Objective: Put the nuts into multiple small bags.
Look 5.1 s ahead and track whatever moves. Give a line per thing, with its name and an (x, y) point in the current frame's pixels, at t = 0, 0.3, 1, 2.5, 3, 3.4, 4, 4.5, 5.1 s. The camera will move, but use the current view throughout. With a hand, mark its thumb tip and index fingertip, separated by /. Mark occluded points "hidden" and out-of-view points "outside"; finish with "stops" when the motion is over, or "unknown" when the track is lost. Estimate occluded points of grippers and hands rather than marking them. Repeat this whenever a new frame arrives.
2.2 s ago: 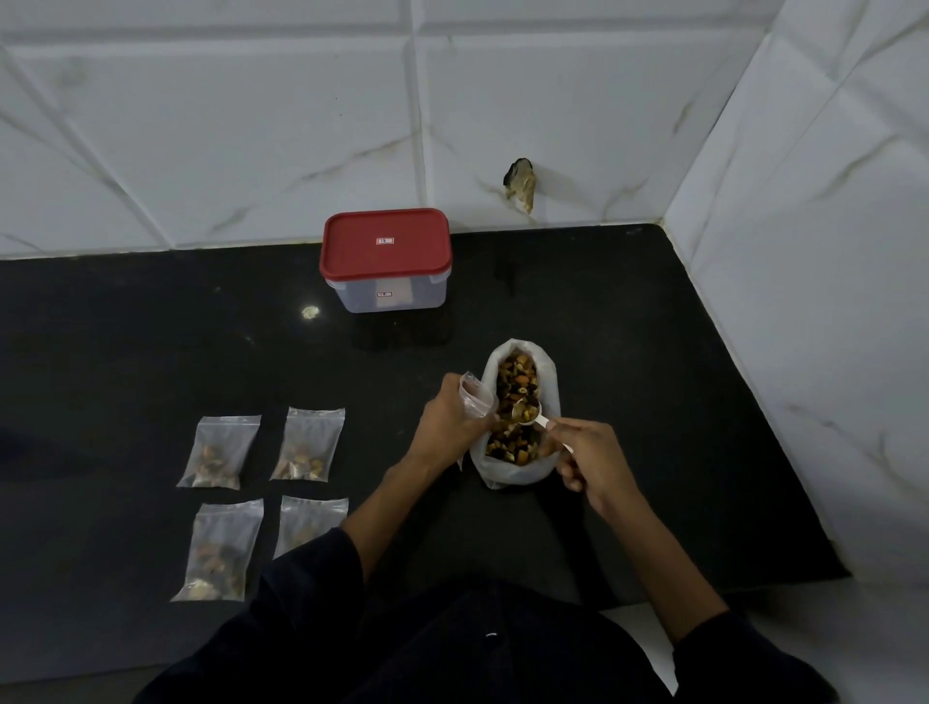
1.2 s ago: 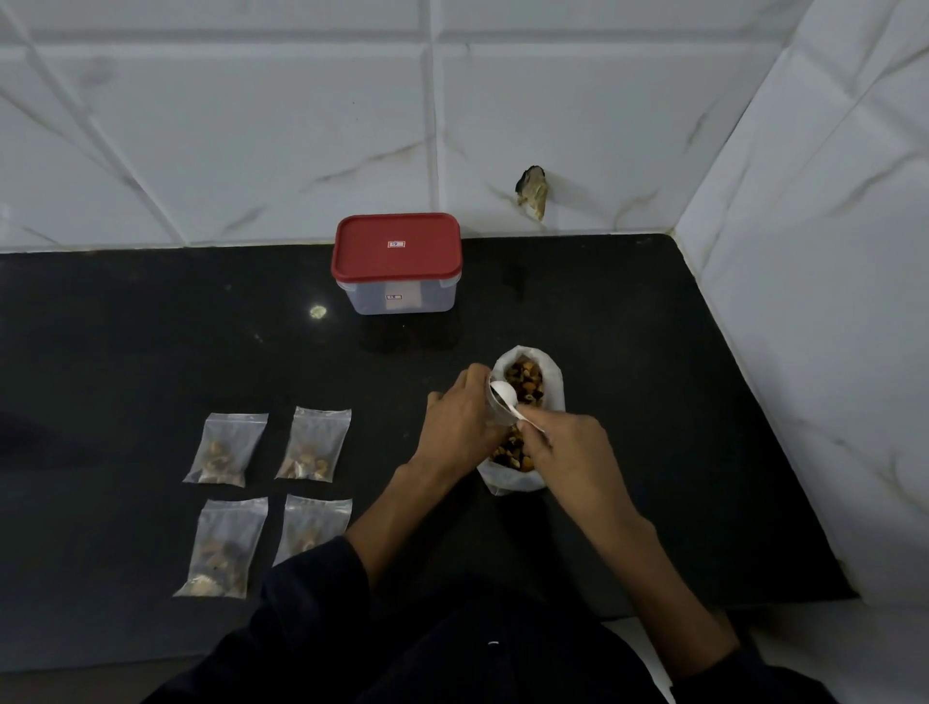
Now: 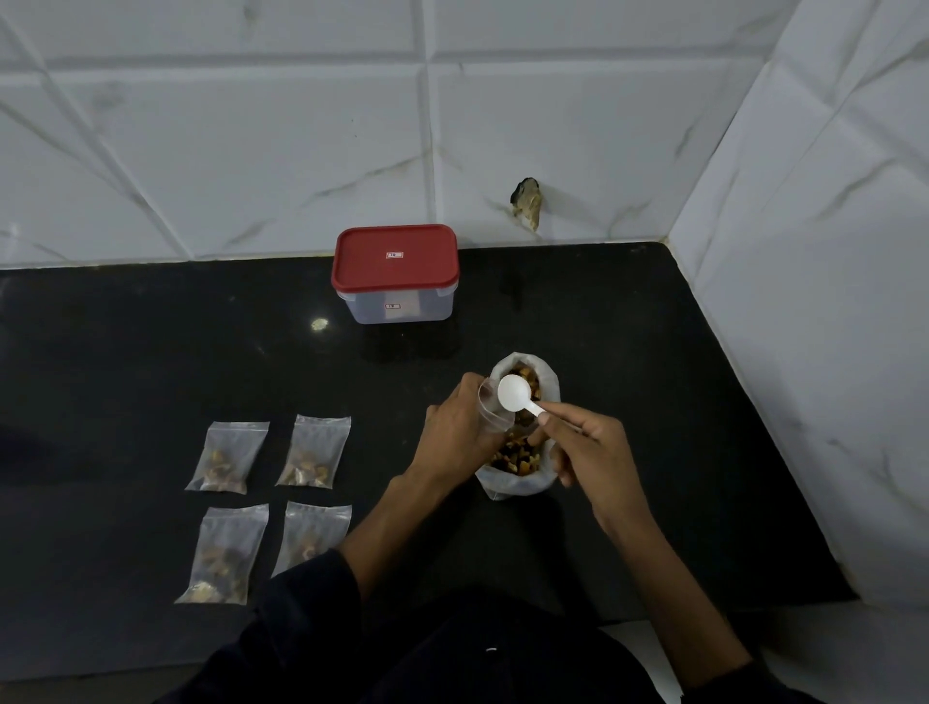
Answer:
white plastic measuring spoon: (530, 405) (535, 414) hidden (528, 427) stops
small clear zip bag: (493, 409) (471, 420) (463, 404) (472, 386) (486, 398) (487, 403) (494, 406) (484, 401) (478, 405)
left hand: (516, 416)/(492, 392) (493, 435)/(472, 397) (498, 431)/(468, 381) (440, 353)/(449, 354) (462, 368)/(473, 367) (454, 371)/(467, 372) (466, 371)/(479, 368) (464, 372)/(475, 371) (471, 379)/(478, 374)
right hand: (546, 417)/(530, 410) (543, 426)/(531, 428) (477, 403)/(476, 405) (485, 377)/(480, 370) (489, 372)/(486, 367) (485, 374)/(480, 378) (489, 374)/(483, 375) (494, 376)/(488, 379) (497, 383)/(494, 382)

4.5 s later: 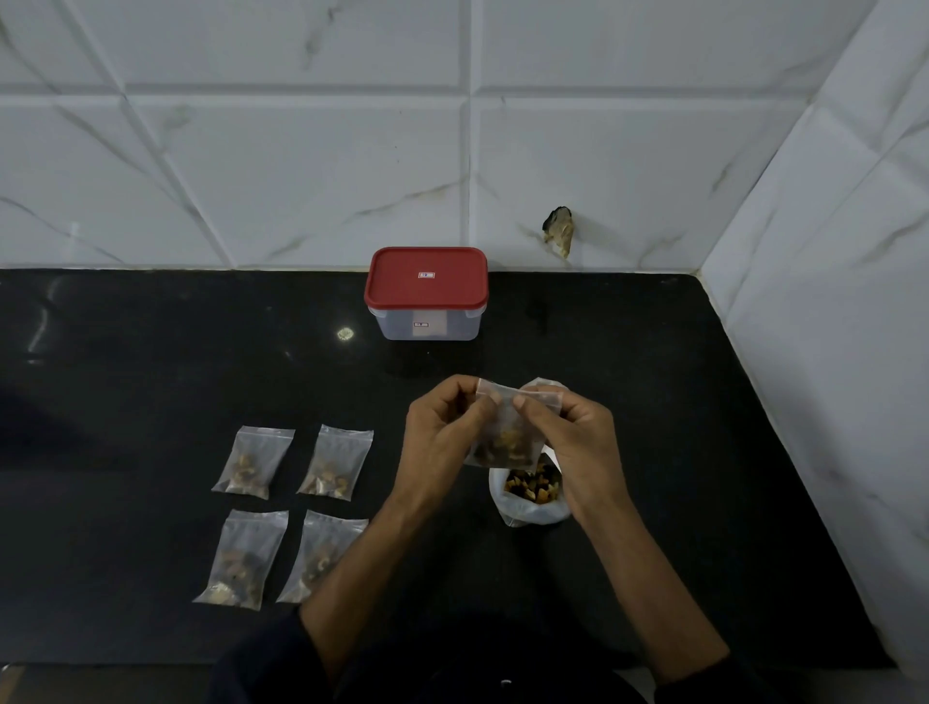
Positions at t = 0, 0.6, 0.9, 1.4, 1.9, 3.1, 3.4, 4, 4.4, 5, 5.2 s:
white plastic measuring spoon: (549, 454) (549, 454) (549, 454) (549, 454) (549, 454) (549, 454) (549, 454) (547, 450) (550, 451) (549, 338) (535, 306)
small clear zip bag: (508, 427) (501, 431) (495, 428) (490, 434) (488, 445) (417, 504) stops
left hand: (490, 397)/(500, 396) (496, 404)/(503, 400) (486, 404)/(493, 399) (480, 409)/(487, 405) (480, 420)/(488, 418) (395, 526)/(392, 498) (388, 518)/(394, 505) (459, 485)/(454, 458) (500, 458)/(499, 434) (534, 361)/(510, 330) (537, 348)/(515, 323)
right hand: (519, 402)/(512, 404) (521, 409)/(518, 408) (525, 409)/(520, 411) (529, 416)/(525, 412) (521, 423)/(514, 424) (432, 475)/(432, 472) (426, 471)/(426, 467) (545, 458)/(547, 446) (558, 467)/(560, 457) (553, 357)/(552, 360) (535, 322)/(535, 323)

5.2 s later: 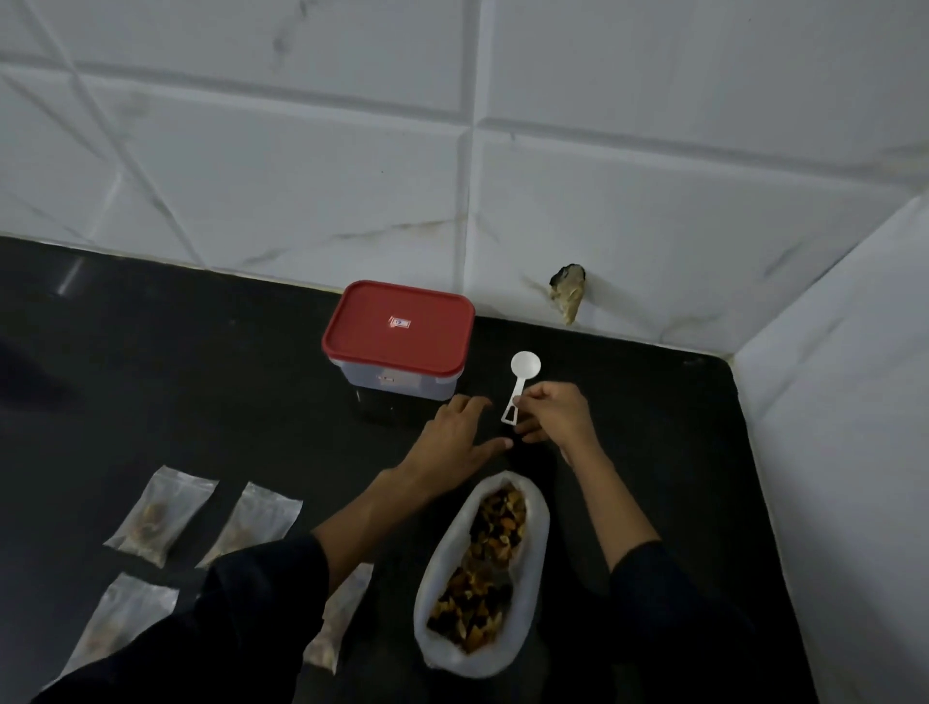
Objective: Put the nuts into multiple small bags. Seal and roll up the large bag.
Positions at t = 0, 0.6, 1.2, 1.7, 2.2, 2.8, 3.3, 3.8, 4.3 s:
large translucent bag of nuts: (483, 573) (483, 573) (483, 573) (483, 573) (473, 580) (467, 590) (462, 604) (463, 606) (462, 598)
left hand: (508, 441)/(491, 399) (509, 447)/(500, 412) (467, 509)/(462, 469) (475, 480)/(485, 491) (485, 477)/(491, 486) (483, 489)/(499, 489) (493, 510)/(506, 488) (502, 488)/(505, 481) (445, 539)/(452, 548)
right hand: (517, 400)/(517, 401) (521, 382)/(521, 376) (565, 527)/(559, 514) (559, 522)/(544, 517) (532, 513)/(519, 512) (535, 519)/(531, 498) (522, 528)/(522, 514) (525, 519)/(528, 519) (526, 591)/(522, 584)

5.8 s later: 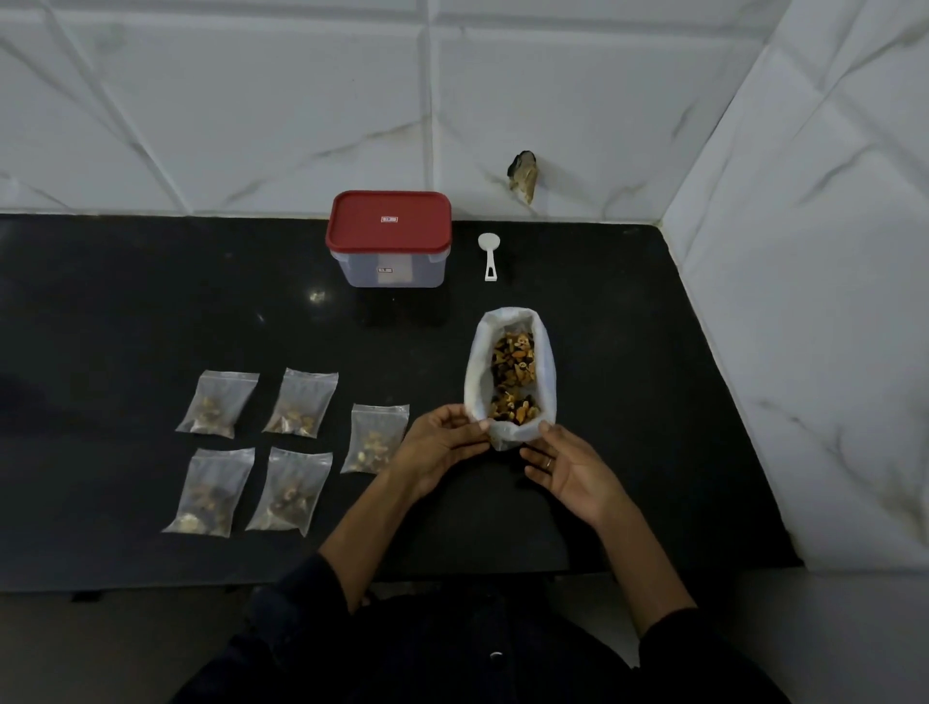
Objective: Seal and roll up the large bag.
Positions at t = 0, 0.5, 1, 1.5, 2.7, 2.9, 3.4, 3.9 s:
large translucent bag of nuts: (511, 379) (511, 385) (512, 383) (517, 389) (514, 401) stops
left hand: (487, 426)/(483, 413) (488, 420)/(475, 410) (488, 422)/(490, 414) (496, 434)/(494, 423) (477, 411)/(468, 400) (486, 408)/(464, 399) (482, 324)/(486, 336) (508, 327)/(512, 341)
right hand: (537, 424)/(527, 425) (525, 425)/(526, 432) (540, 424)/(529, 421) (539, 429)/(531, 425) (555, 409)/(558, 401) (545, 395)/(555, 393) (553, 334)/(541, 341) (546, 333)/(524, 341)

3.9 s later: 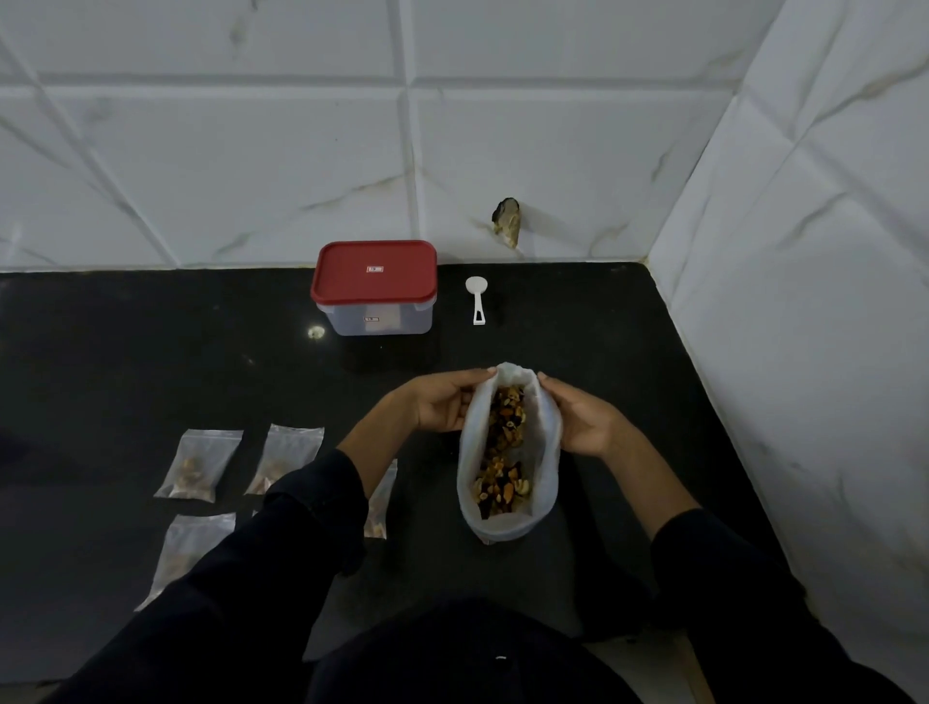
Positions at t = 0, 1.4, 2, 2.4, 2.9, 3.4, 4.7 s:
large translucent bag of nuts: (508, 453) (505, 440) (504, 444) (507, 436) (511, 433) (506, 435) (512, 440)
left hand: (495, 377)/(500, 389) (503, 342)/(509, 367) (499, 366)/(499, 359) (493, 366)/(488, 360) (482, 404)/(481, 406) (466, 484)/(467, 473) (486, 467)/(466, 440)
right hand: (535, 382)/(513, 390) (536, 371)/(520, 375) (534, 375)/(527, 367) (543, 375)/(543, 376) (555, 411)/(560, 406) (531, 498)/(521, 483) (545, 472)/(544, 477)

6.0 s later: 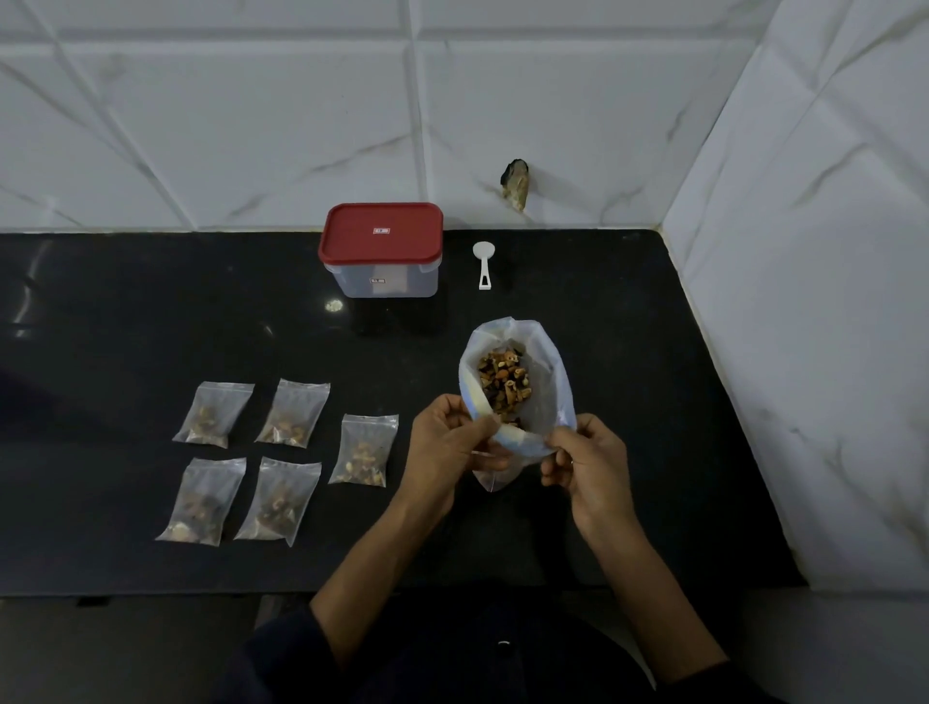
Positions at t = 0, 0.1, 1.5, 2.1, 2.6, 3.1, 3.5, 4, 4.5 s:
left hand: (494, 419)/(484, 408) (492, 428)/(476, 405) (483, 335)/(477, 348) (497, 323)/(501, 325) (494, 283)/(492, 304) (506, 288)/(514, 310) (511, 281)/(504, 284) (478, 349)/(482, 362) (478, 374)/(472, 379)
right hand: (550, 434)/(555, 434) (555, 433)/(559, 437) (552, 338)/(545, 354) (530, 334)/(519, 333) (547, 290)/(542, 301) (542, 303)/(525, 302) (549, 292)/(535, 276) (549, 359)/(538, 371) (540, 387)/(544, 398)

